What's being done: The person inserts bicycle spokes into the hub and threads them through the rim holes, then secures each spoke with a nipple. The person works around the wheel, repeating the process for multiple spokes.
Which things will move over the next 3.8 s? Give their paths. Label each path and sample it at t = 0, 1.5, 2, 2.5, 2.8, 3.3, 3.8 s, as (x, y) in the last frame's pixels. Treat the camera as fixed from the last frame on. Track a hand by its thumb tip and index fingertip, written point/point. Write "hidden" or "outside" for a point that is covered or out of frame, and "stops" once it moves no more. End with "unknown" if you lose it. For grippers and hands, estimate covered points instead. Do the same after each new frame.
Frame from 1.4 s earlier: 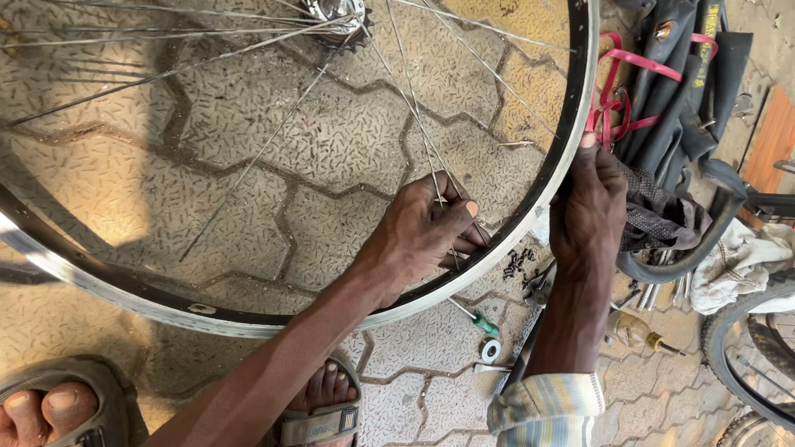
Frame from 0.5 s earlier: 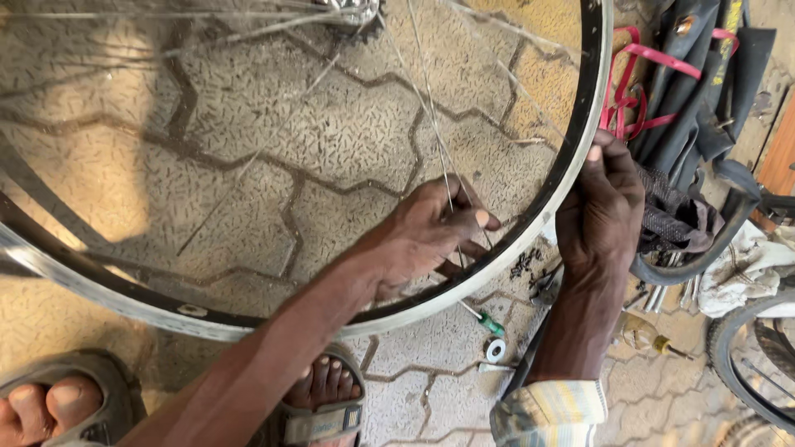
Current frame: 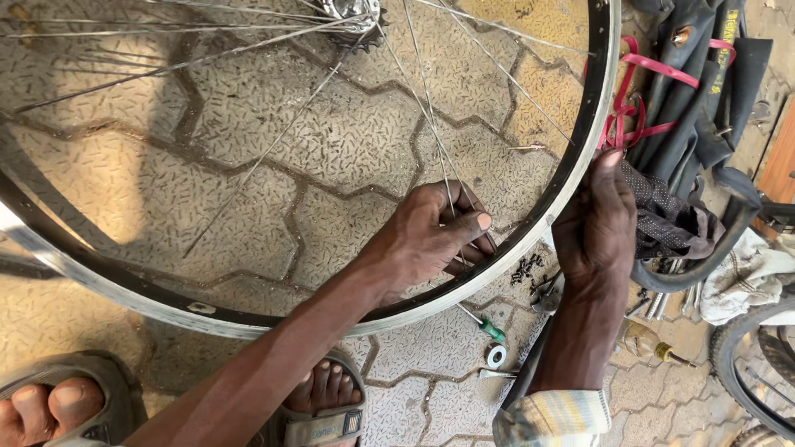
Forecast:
bicycle wheel with silver rim, hub and loose spokes: (333, 27) outside (335, 2) outside outside stops
left hand: (490, 217)/(473, 233) (477, 234)/(466, 221) (477, 203)/(458, 180) (453, 199)/(454, 200) (479, 192)/(477, 200) (479, 194)/(471, 195) (471, 190)/(463, 188)
right hand: (600, 157)/(593, 163) (589, 152)/(594, 146) (501, 246)/(506, 237) (482, 228)/(489, 219) (500, 231)/(505, 222) (492, 229)/(493, 218) (511, 224)/(502, 221)

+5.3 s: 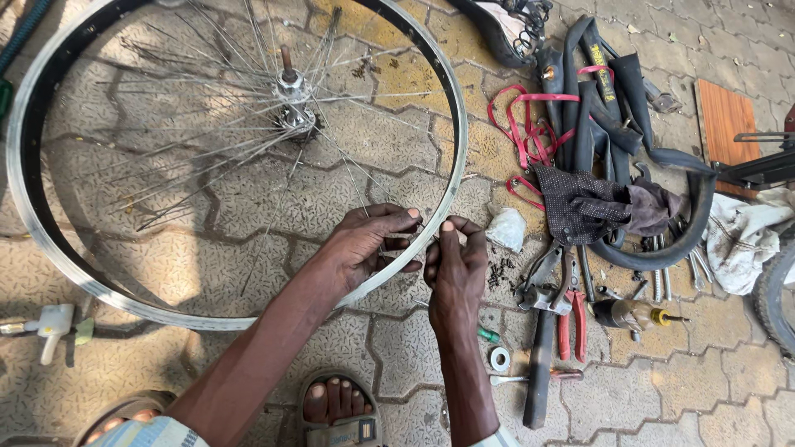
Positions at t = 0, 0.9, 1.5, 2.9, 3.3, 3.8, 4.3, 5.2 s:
left hand: (414, 216)/(412, 220) (406, 228)/(404, 234) (380, 256)/(379, 271) (388, 260)/(378, 272) (387, 258)/(378, 272) (388, 259)/(377, 279) (388, 267)/(382, 285) (386, 274)/(382, 286)
right hand: (448, 230)/(448, 227) (483, 217)/(459, 223) (474, 84)/(470, 86) (475, 89)/(473, 95) (481, 91)/(480, 84) (451, 35)/(442, 61) (455, 46)/(450, 54) (448, 45)/(443, 53)

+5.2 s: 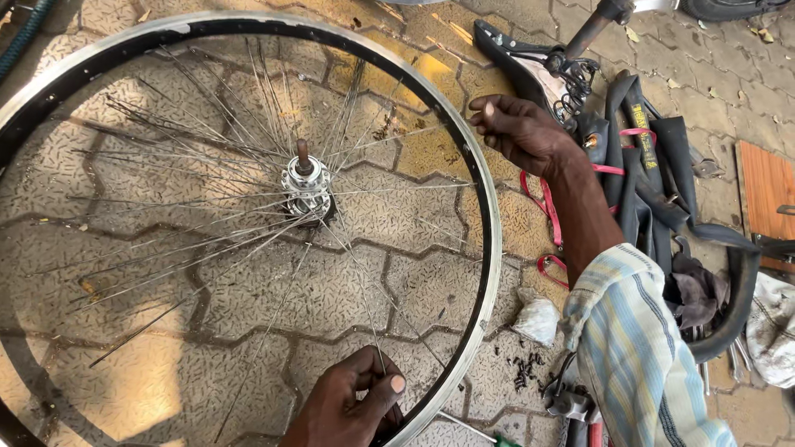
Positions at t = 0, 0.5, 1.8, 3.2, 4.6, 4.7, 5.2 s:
bicycle wheel with silver rim, hub and loose spokes: (286, 209) (290, 210) (298, 225) (295, 208) (310, 206) stops
left hand: (400, 380)/(394, 391) (401, 381)/(392, 395) (416, 408)/(400, 420) (410, 381)/(405, 389) (453, 317)/(455, 321) stops
right hand: (482, 107)/(475, 114) (503, 47)/(487, 70) (415, 49)/(414, 73) (492, 58)/(492, 48) (484, 376)/(494, 372) (484, 377)/(494, 373) (478, 369)/(487, 359)

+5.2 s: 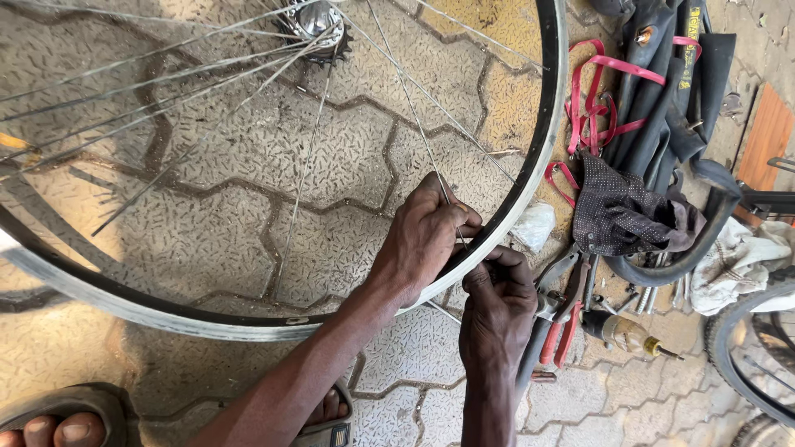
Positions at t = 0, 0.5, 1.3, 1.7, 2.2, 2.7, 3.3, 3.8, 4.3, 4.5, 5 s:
bicycle wheel with silver rim, hub and loose spokes: (303, 40) (292, 23) (293, 20) (293, 19) (292, 19) (302, 22) (300, 20) (299, 15) (297, 12) (297, 11) (305, 6)
left hand: (458, 213)/(458, 218) (453, 222)/(439, 205) (452, 237)/(461, 199) (452, 233)/(473, 193) (457, 226)/(474, 185) (460, 227)/(472, 186) (325, 114)/(337, 59) (349, 155)/(320, 129) (367, 153)/(318, 105) (409, 155)/(392, 95) outside
right hand: (472, 264)/(483, 255) (463, 257)/(469, 249) (447, 250)/(449, 242) (445, 249)/(449, 242) (445, 257)/(460, 244) (451, 248)/(462, 237) (488, 242)/(466, 231) (494, 215)/(485, 221) (501, 203)/(498, 212) (506, 195)/(496, 198) (503, 176)/(491, 174)

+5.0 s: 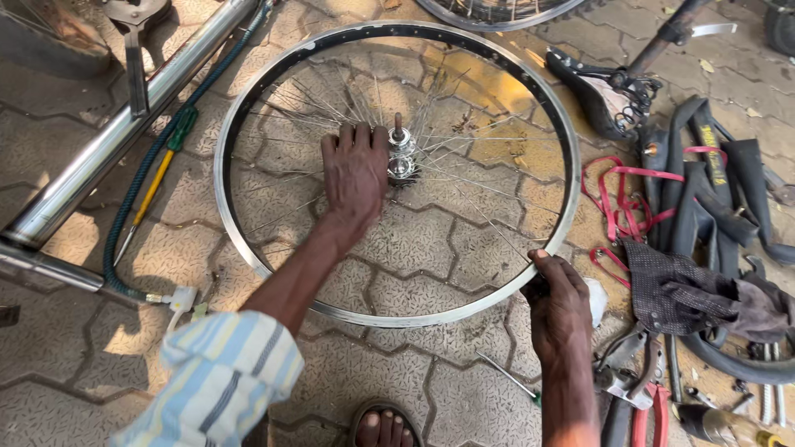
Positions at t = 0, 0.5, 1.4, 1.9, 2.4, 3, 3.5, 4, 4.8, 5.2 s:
left hand: (380, 151)/(379, 137) (377, 166)/(384, 147) (378, 155)/(376, 148) (445, 171)/(451, 172) (411, 180)/(418, 193) (507, 241)/(491, 222) (527, 228)/(524, 243) (530, 230)/(523, 241) stops
right hand: (541, 256)/(533, 256) (517, 249)/(539, 250) (559, 227)/(575, 214) (559, 220)/(568, 208) (556, 219)/(567, 205) (586, 207)/(575, 211) (583, 273)/(582, 260) (578, 277)/(581, 267) (556, 264)/(572, 258) (552, 263)/(561, 257)

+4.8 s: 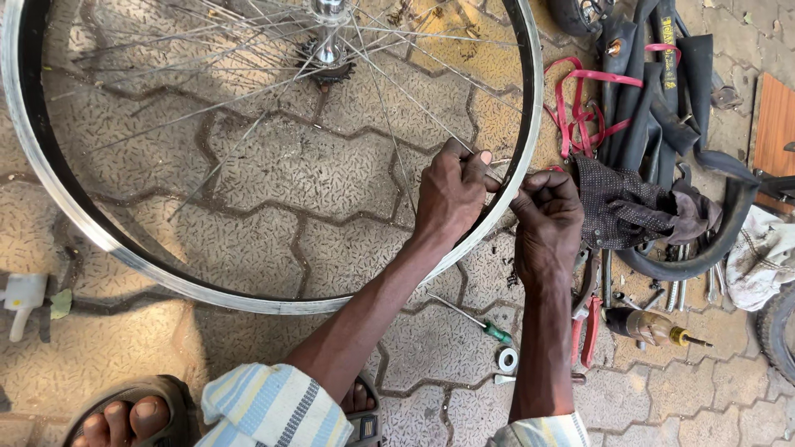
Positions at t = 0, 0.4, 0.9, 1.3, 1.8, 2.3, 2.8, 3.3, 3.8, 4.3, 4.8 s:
left hand: (480, 154)/(473, 164) (479, 155)/(472, 163) (501, 182)/(496, 160) (498, 172)/(507, 131) (496, 167)/(507, 128) (507, 178)/(516, 124) (499, 187)/(502, 135) (507, 162)/(511, 108) (489, 179)/(495, 138) (454, 211)/(452, 203) (462, 175)/(455, 176)
right hand: (511, 190)/(529, 183) (506, 189)/(517, 180) (507, 193)/(519, 185) (503, 197)/(514, 183) (502, 194)/(506, 184) (497, 197)/(500, 190) (496, 199)/(499, 192) (494, 198)/(498, 190) (495, 202)/(506, 187) (530, 199)/(528, 192) (528, 261)/(516, 249)

